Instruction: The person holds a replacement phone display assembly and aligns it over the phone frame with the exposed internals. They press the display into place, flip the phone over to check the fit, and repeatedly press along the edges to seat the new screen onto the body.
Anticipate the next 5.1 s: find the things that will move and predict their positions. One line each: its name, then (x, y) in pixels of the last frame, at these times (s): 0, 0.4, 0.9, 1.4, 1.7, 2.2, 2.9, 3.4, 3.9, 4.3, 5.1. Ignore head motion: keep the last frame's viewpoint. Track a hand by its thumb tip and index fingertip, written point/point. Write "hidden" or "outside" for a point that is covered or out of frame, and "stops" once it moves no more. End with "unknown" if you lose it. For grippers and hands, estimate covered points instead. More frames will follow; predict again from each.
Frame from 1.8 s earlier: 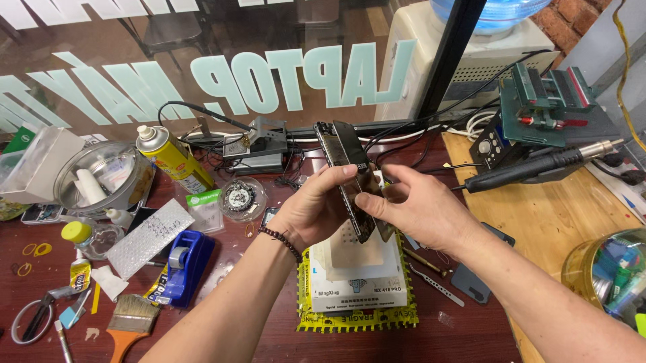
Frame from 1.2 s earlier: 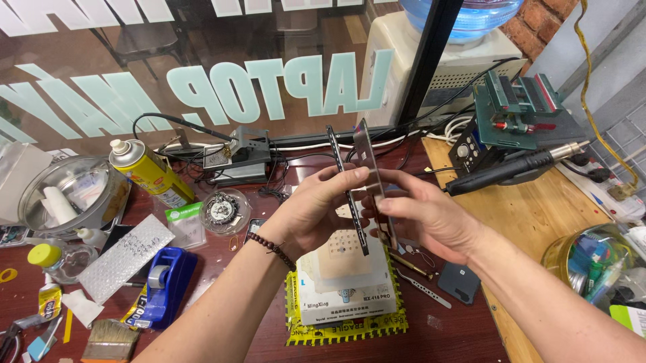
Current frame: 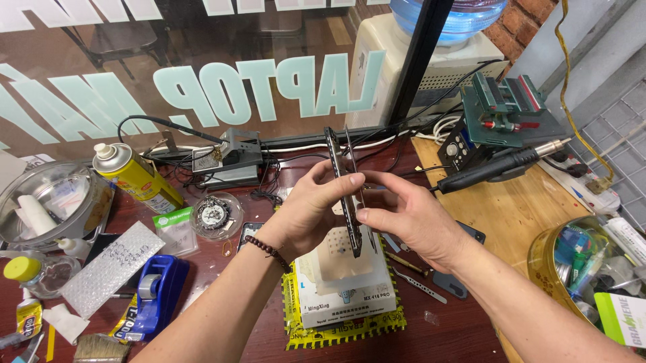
phone display assembly: (360, 190) (379, 173) (371, 173) (373, 182) (340, 187) (341, 192) (334, 183) (334, 190) (290, 189) (295, 192) (300, 193)
phone frame with exposed internals: (343, 193) (362, 183) (356, 183) (360, 187) (319, 195) (321, 201) (313, 193) (317, 198) (269, 199) (275, 203) (279, 203)
left hand: (355, 178)/(354, 163) (387, 194)/(367, 144) (381, 189)/(363, 144) (382, 181)/(363, 155) (317, 162)/(353, 175) (318, 168)/(351, 177) (306, 158)/(345, 169) (310, 170)/(332, 175) (258, 166)/(293, 172) (266, 171)/(300, 175) (270, 171)/(308, 177)
right hand: (362, 214)/(354, 177) (381, 222)/(368, 163) (376, 219)/(364, 163) (378, 214)/(365, 172) (372, 190)/(365, 173) (365, 205)/(357, 191) (371, 201)/(367, 185) (379, 216)/(375, 205) (361, 226)/(360, 226) (335, 246)/(338, 202) (332, 244)/(328, 212)

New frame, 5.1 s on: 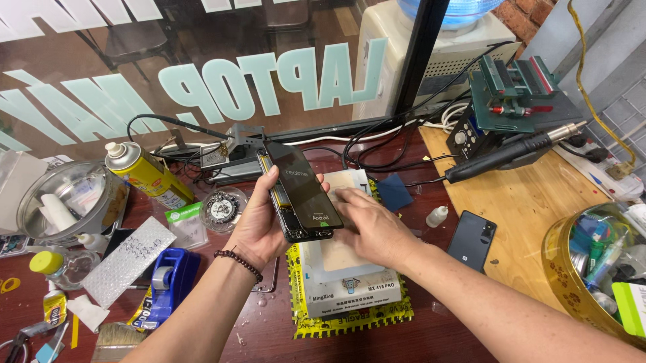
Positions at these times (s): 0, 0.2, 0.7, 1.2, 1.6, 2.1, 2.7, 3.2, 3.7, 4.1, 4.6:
phone display assembly: (304, 186) (306, 186) (311, 184) (311, 185) (313, 181) (318, 176) (320, 182) (319, 183) (321, 183) (323, 184) (327, 185)
phone frame with exposed internals: (284, 197) (286, 198) (292, 195) (291, 196) (294, 193) (301, 187) (304, 193) (303, 193) (304, 193) (305, 195) (311, 195)
left hand: (274, 165)/(312, 170) (279, 166)/(312, 169) (281, 162)/(317, 166) (281, 165)/(315, 168) (286, 159)/(324, 168) (293, 153)/(326, 161) (294, 160)/(324, 167) (291, 161)/(324, 168) (293, 161)/(325, 168) (295, 164)/(330, 169) (306, 168)/(330, 174)
right hand: (338, 236)/(334, 204) (340, 238)/(334, 203) (340, 238)/(346, 223) (343, 238)/(346, 223) (343, 237)/(345, 219) (341, 236)/(348, 220) (341, 234)/(343, 218) (343, 233)/(345, 217) (347, 232)/(345, 218) (346, 231)/(343, 217) (363, 182)/(361, 173)

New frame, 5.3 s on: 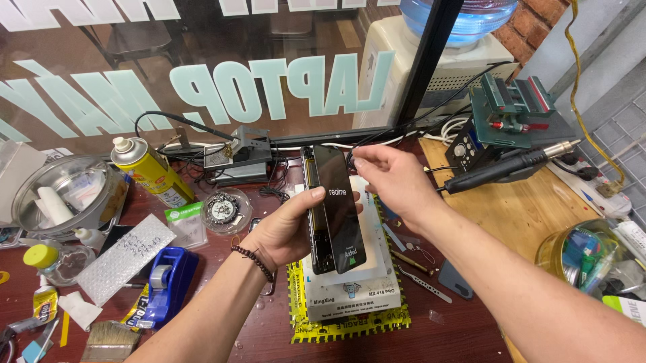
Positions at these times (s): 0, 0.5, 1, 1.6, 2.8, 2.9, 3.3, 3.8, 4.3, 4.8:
right hand: (357, 161)/(350, 154) (343, 154)/(347, 144) (352, 175)/(364, 158) (379, 179)/(361, 191) (371, 183)/(354, 194) stops

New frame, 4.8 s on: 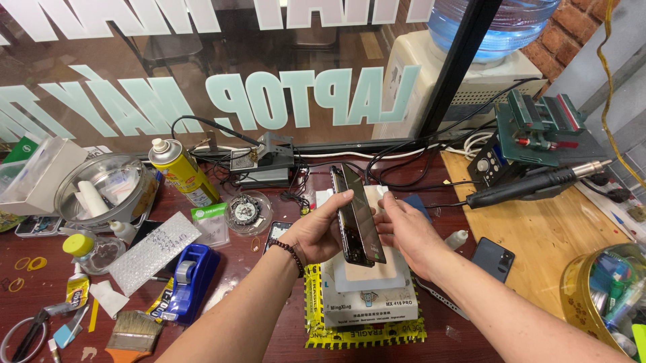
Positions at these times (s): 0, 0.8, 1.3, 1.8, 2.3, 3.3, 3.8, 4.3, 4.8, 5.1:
left hand: (348, 191)/(368, 201) (347, 193)/(367, 204) (346, 193)/(366, 206) (345, 192)/(365, 207) (344, 191)/(364, 204) (344, 192)/(363, 205) (345, 192)/(363, 205) (344, 192)/(362, 204) (333, 188)/(360, 200) (340, 191)/(362, 202)

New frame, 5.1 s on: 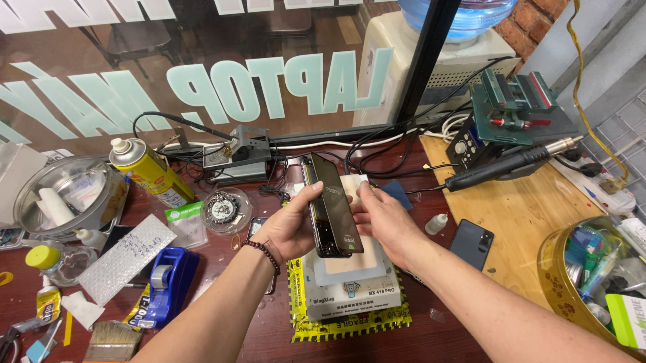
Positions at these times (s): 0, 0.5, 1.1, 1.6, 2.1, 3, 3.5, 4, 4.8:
phone display assembly: (338, 204) (337, 204) (339, 204) (344, 187) (349, 185) (361, 164) (372, 171) (368, 174) (370, 178)
phone frame with exposed internals: (321, 209) (319, 209) (322, 208) (330, 193) (330, 190) (326, 178) (333, 174) (336, 177) (337, 181)
left hand: (318, 182)/(342, 192) (316, 182)/(341, 193) (319, 182)/(343, 194) (332, 172)/(343, 172) (336, 169)/(341, 165) (329, 152)/(338, 159) (345, 151)/(348, 162) (348, 153)/(347, 162) (352, 158)/(349, 166)
right hand: (364, 185)/(348, 198) (364, 183)/(349, 196) (364, 179)/(348, 191) (338, 192)/(348, 164) (347, 194)/(346, 170) (377, 164)/(355, 165) (398, 165)/(361, 177) (393, 171)/(359, 180) (396, 174)/(361, 185)

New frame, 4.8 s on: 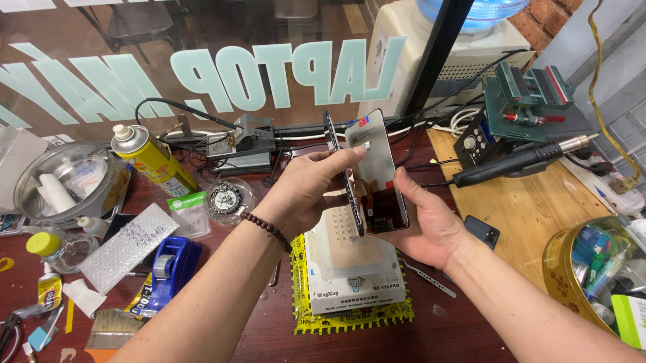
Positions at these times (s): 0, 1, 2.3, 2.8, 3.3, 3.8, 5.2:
phone display assembly: (378, 171) (370, 174) (351, 193) (355, 199) (359, 199) stops
phone frame with exposed internals: (344, 174) (346, 178) (334, 199) (342, 203) stops
left hand: (360, 152)/(356, 159) (358, 156)/(360, 164) (334, 177)/(346, 178) (344, 184)/(352, 185) (353, 181)/(360, 186) stops
right hand: (405, 169)/(367, 179) (386, 179)/(363, 172) (341, 207)/(362, 173) (348, 210)/(367, 182) stops

